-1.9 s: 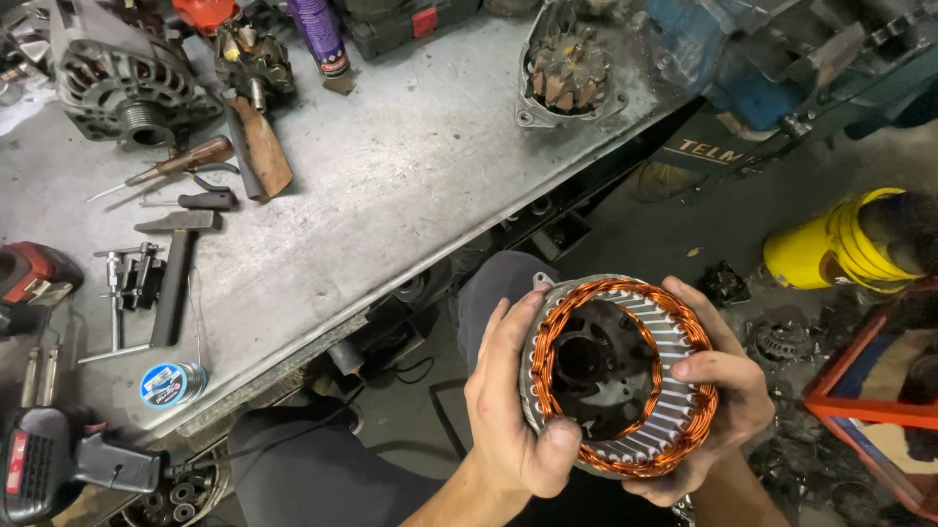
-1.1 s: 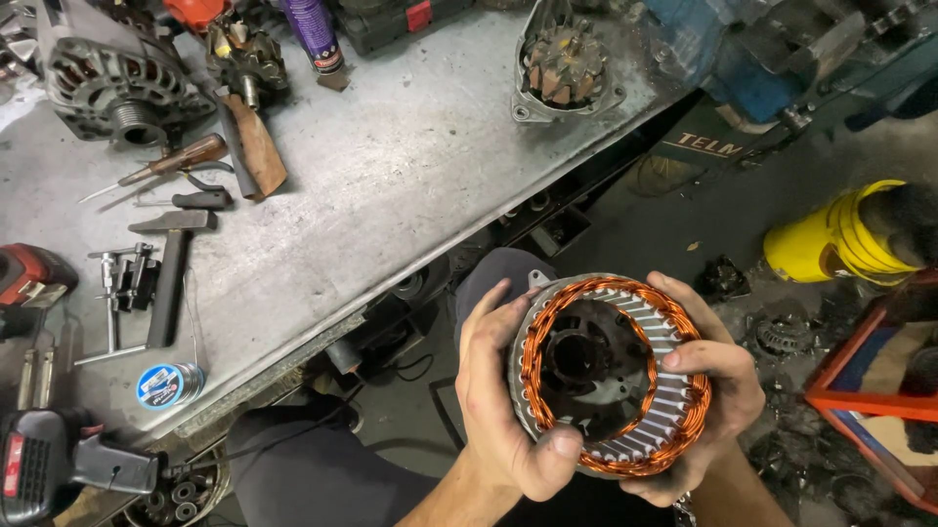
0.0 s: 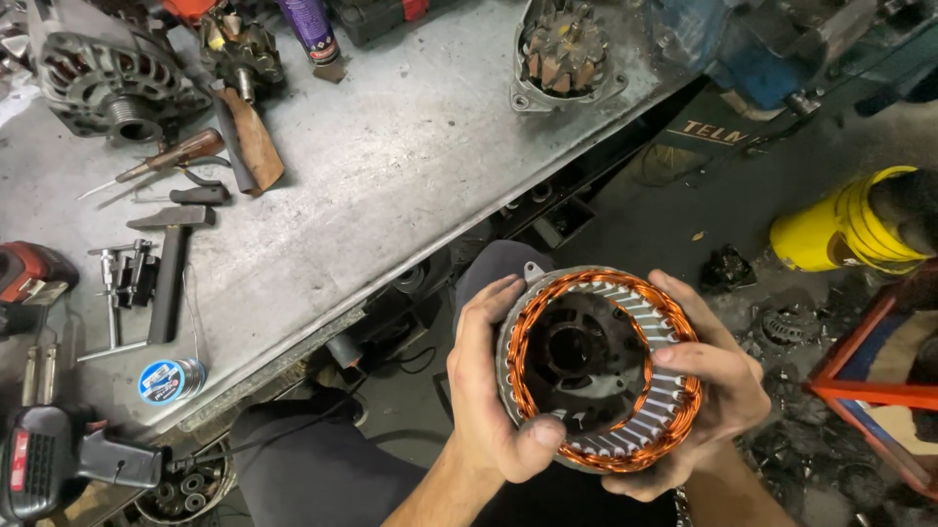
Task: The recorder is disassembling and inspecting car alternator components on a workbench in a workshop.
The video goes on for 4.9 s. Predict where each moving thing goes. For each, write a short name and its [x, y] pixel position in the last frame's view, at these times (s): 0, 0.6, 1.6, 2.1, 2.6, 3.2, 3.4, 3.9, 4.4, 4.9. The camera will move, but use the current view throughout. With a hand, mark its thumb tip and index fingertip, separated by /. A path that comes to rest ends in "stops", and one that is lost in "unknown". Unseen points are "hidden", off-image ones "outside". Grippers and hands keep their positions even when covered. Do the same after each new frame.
alternator housing with copper-wound stator: [598, 367] [587, 374] [584, 388] [578, 381] [578, 381] [595, 383] [594, 383] [593, 384] [597, 367] [600, 356]
left hand: [562, 419]/[521, 292] [494, 425]/[513, 293] [563, 445]/[493, 370] [548, 434]/[498, 370] [550, 449]/[472, 366] [559, 448]/[478, 344] [578, 429]/[507, 320] [555, 406]/[507, 328] [561, 418]/[505, 318] [569, 414]/[508, 306]
right hand: [606, 474]/[663, 353] [587, 473]/[654, 363] [613, 492]/[656, 395] [599, 465]/[643, 378] [597, 478]/[657, 380] [640, 459]/[681, 383] [637, 479]/[674, 387] [638, 450]/[672, 393] [632, 479]/[680, 364] [638, 472]/[678, 350]

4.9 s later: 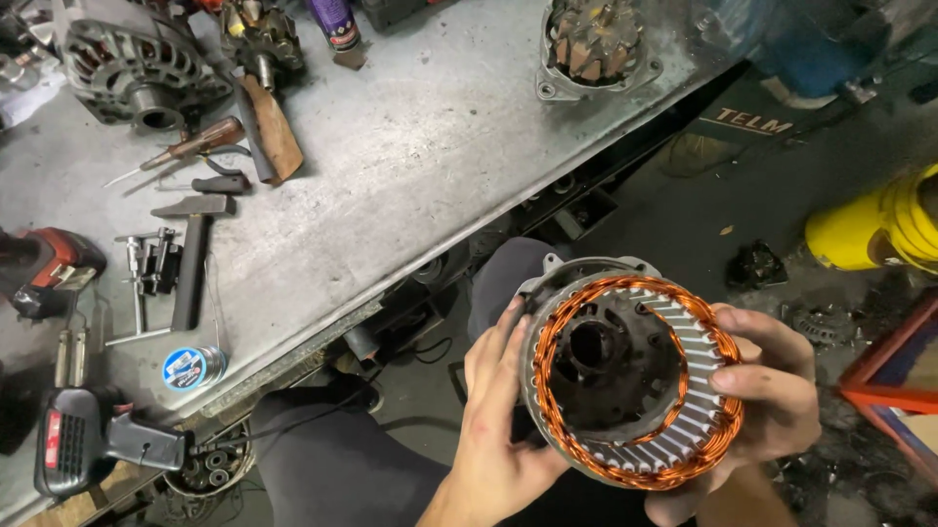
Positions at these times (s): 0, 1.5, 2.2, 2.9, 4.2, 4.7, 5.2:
alternator housing with copper-wound stator: [629, 375] [635, 381] [633, 366] [637, 359] [618, 400] [611, 382] [623, 388]
left hand: [593, 431]/[531, 316] [637, 454]/[527, 325] [646, 457]/[532, 318] [639, 455]/[530, 315] [603, 448]/[525, 345] [617, 451]/[541, 339] [613, 452]/[550, 337]
right hand: [668, 507]/[717, 376] [685, 498]/[727, 379] [686, 493]/[719, 349] [683, 471]/[715, 341] [629, 515]/[647, 406] outside/[622, 426] outside/[645, 445]

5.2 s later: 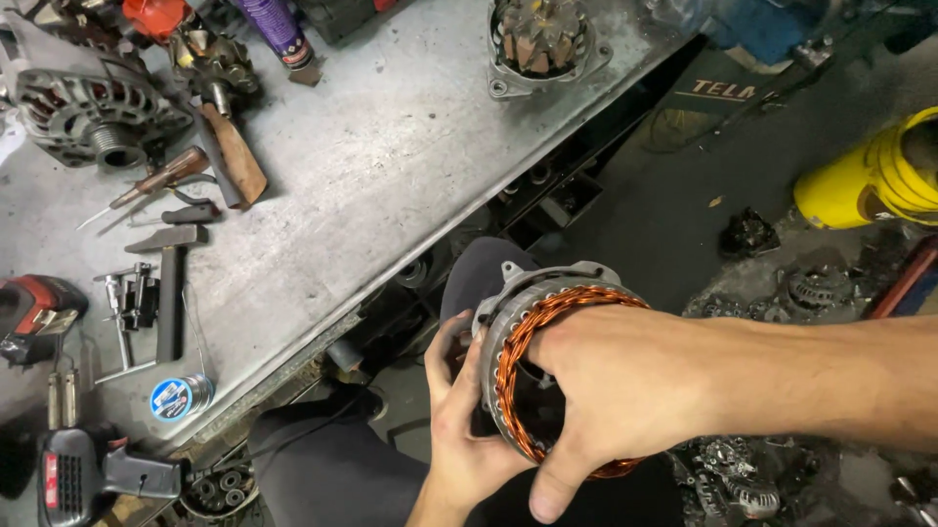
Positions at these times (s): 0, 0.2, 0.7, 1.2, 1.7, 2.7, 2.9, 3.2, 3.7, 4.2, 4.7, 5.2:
alternator housing with copper-wound stator: [561, 369] [560, 366] [563, 359] [568, 347] [555, 369] [546, 340] [547, 340] [542, 350] [550, 346] [557, 343] [564, 351] [564, 349]
left hand: [565, 430]/[491, 327] [565, 432]/[486, 326] [560, 427]/[483, 323] [568, 422]/[474, 319] [552, 432]/[464, 327] [561, 426]/[455, 322] [561, 424]/[451, 323] [552, 429]/[444, 324] [562, 423]/[438, 307] [554, 424]/[434, 329] [570, 429]/[449, 290] [562, 427]/[484, 289]
right hand: [560, 509]/[581, 420] [554, 506]/[572, 417] [548, 479]/[561, 410] [607, 472]/[568, 277] [581, 452]/[612, 325] [579, 425]/[604, 290] [582, 428]/[608, 291] [573, 431]/[596, 302] [595, 418]/[617, 292] [603, 418]/[624, 290] [619, 431]/[631, 303] [616, 436]/[619, 297]

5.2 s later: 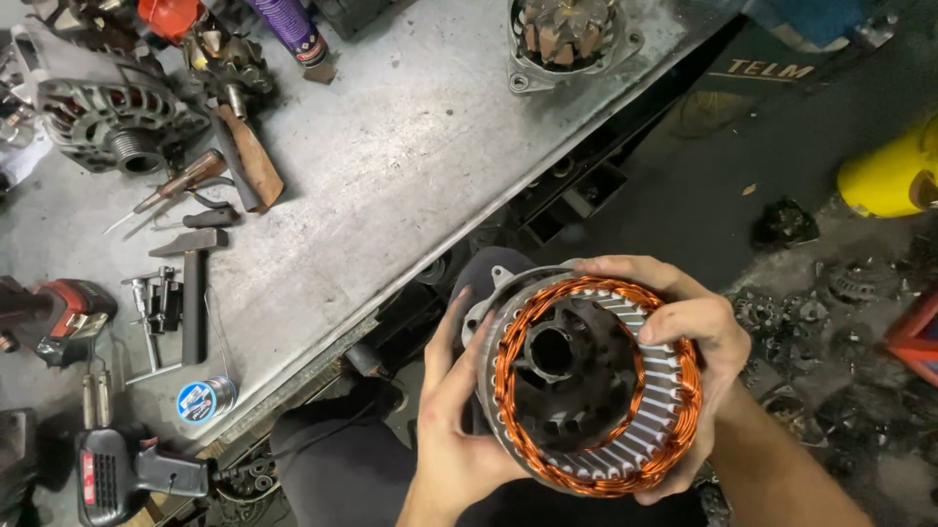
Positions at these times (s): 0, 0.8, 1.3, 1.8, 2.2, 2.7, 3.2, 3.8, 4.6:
alternator housing with copper-wound stator: [583, 381] [572, 381] [558, 393] [560, 392] [590, 363] [706, 311] [500, 383] [509, 422] [417, 524]
left hand: [580, 458]/[498, 311] [562, 445]/[492, 342] [545, 449]/[472, 340] [545, 445]/[471, 341] [564, 441]/[451, 310] [657, 492]/[552, 257] [477, 501]/[384, 258] outside/[453, 319] outside/[328, 465]
right hand: [640, 484]/[645, 333] [631, 478]/[644, 351] [605, 496]/[625, 364] [603, 490]/[623, 372] [649, 454]/[638, 311] [690, 323]/[645, 202] [553, 493]/[497, 287] [574, 498]/[569, 307] outside/[469, 426]

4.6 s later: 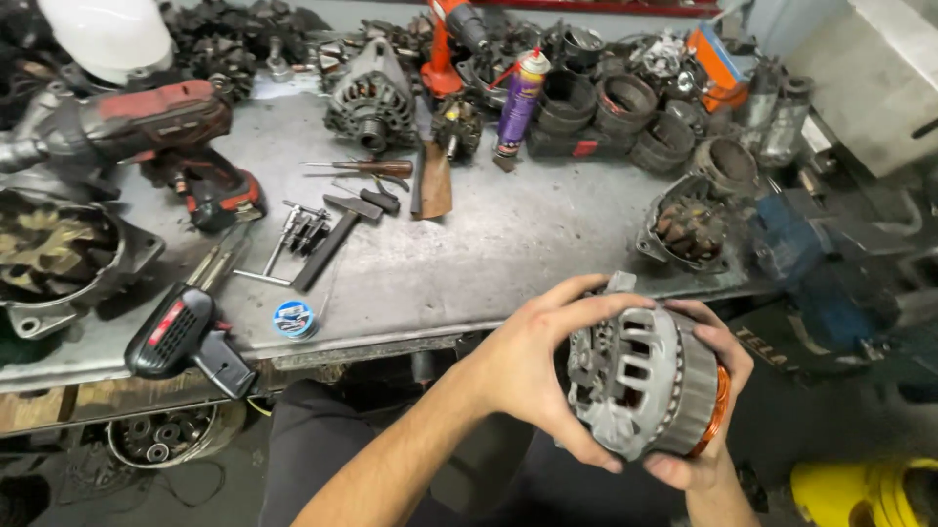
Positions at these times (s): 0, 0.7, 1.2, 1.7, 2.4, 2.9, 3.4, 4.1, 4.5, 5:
alternator housing with copper-wound stator: [646, 381] [645, 396] [655, 421] [659, 438] [660, 419] [647, 418] [643, 418] [643, 422] [639, 442] [642, 435]
left hand: [603, 460]/[641, 307] [609, 475]/[642, 318] [630, 515]/[652, 363] [624, 497]/[676, 395] [651, 446]/[671, 395] [650, 466]/[669, 414] [648, 458]/[660, 416] [625, 478]/[662, 450] [572, 525]/[651, 432] outside/[655, 443]
right hand: [645, 474]/[701, 339] [651, 474]/[697, 339] [672, 476]/[730, 377] [702, 492]/[679, 427] [687, 498]/[669, 422] [677, 519]/[665, 406] [674, 517]/[659, 408] outside/[667, 423] outside/[661, 398] [676, 520]/[665, 398]

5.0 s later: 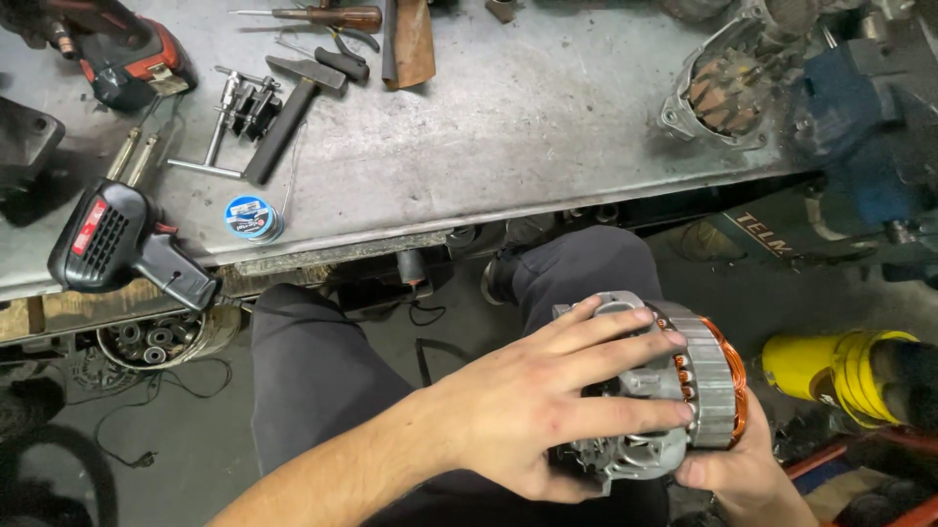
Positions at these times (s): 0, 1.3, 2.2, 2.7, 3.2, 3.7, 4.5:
alternator housing with copper-wound stator: [652, 384] [662, 389] [587, 352] [563, 317] [609, 362] [629, 378] [656, 369]
small black-handled pick tool: [337, 62] [337, 62] [337, 62] [352, 67] [609, 83] hidden hidden
left hand: [580, 487]/[676, 409] [584, 480]/[641, 360] [520, 380]/[530, 336] [517, 345]/[515, 321] [571, 441]/[543, 298] [625, 485]/[592, 301] [629, 478]/[626, 298]
right hand: [681, 475]/[680, 333] [697, 519]/[686, 411] [415, 125]/[394, 95] [400, 108]/[389, 87] [646, 91]/[652, 27] outside/[833, 494] [717, 395]/[706, 285]

